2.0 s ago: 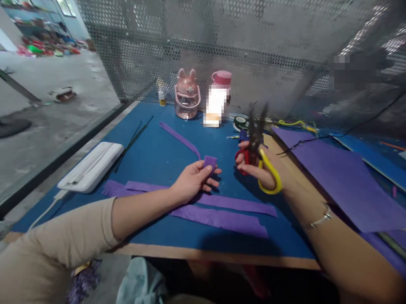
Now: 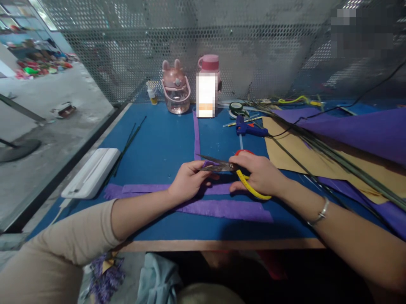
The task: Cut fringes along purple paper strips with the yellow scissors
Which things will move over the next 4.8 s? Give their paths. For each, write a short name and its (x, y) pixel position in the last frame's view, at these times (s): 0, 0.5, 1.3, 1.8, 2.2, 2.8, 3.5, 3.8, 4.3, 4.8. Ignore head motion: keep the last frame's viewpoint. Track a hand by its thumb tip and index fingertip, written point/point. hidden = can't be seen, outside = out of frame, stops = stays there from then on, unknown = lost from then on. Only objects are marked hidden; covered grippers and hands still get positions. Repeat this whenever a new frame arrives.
right hand: (228, 192)/(228, 164) (229, 182)/(231, 166) (229, 179)/(230, 159) (229, 195)/(227, 163) (227, 193)/(225, 164) (227, 187)/(227, 165) (228, 184)/(228, 162) (227, 191)/(226, 163) (228, 177)/(229, 163) (227, 190)/(226, 163)

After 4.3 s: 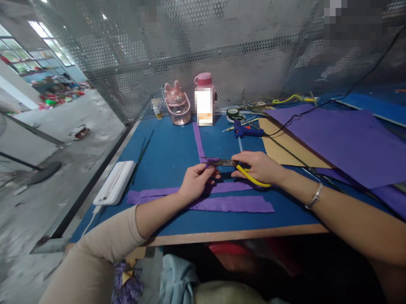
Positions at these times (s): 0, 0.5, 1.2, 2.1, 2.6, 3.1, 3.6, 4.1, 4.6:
right hand: (231, 175)/(231, 164) (231, 188)/(228, 164) (231, 173)/(230, 165) (234, 189)/(229, 164) (232, 176)/(233, 165) (234, 188)/(230, 164) (233, 177)/(234, 166) (234, 188)/(230, 164) (233, 176)/(233, 166)

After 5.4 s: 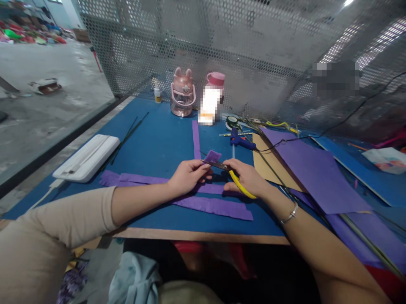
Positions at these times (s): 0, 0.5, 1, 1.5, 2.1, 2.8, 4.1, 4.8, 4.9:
right hand: (221, 189)/(220, 167) (222, 179)/(223, 169) (220, 191)/(221, 167) (221, 192)/(220, 168) (221, 191)/(221, 168) (222, 179)/(223, 171) (222, 180)/(223, 171) (225, 189)/(222, 169) (224, 192)/(221, 170)

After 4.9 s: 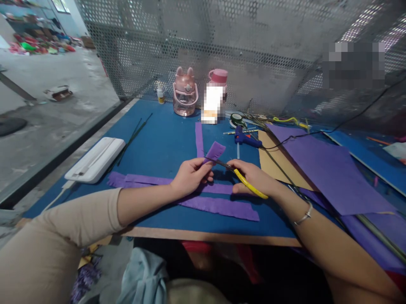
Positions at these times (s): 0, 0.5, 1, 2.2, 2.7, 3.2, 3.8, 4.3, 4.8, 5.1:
right hand: (229, 192)/(225, 169) (227, 191)/(224, 170) (226, 183)/(227, 170) (224, 187)/(224, 169) (227, 177)/(228, 171) (226, 186)/(225, 167) (227, 180)/(228, 171) (227, 190)/(225, 166) stops

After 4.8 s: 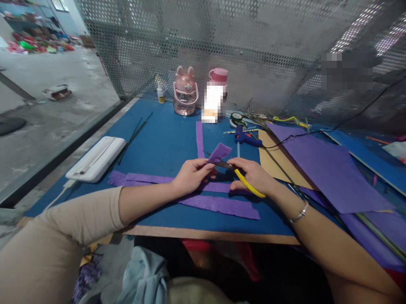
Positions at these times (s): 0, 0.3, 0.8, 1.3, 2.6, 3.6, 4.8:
purple paper strip: (200, 153) (201, 153) (201, 152) (201, 152) (203, 152) (212, 154) (215, 156)
right hand: (227, 189)/(225, 167) (227, 189)/(225, 167) (227, 176)/(229, 170) (227, 189)/(226, 168) (226, 189)/(226, 166) (226, 187)/(226, 166) (226, 182)/(227, 170)

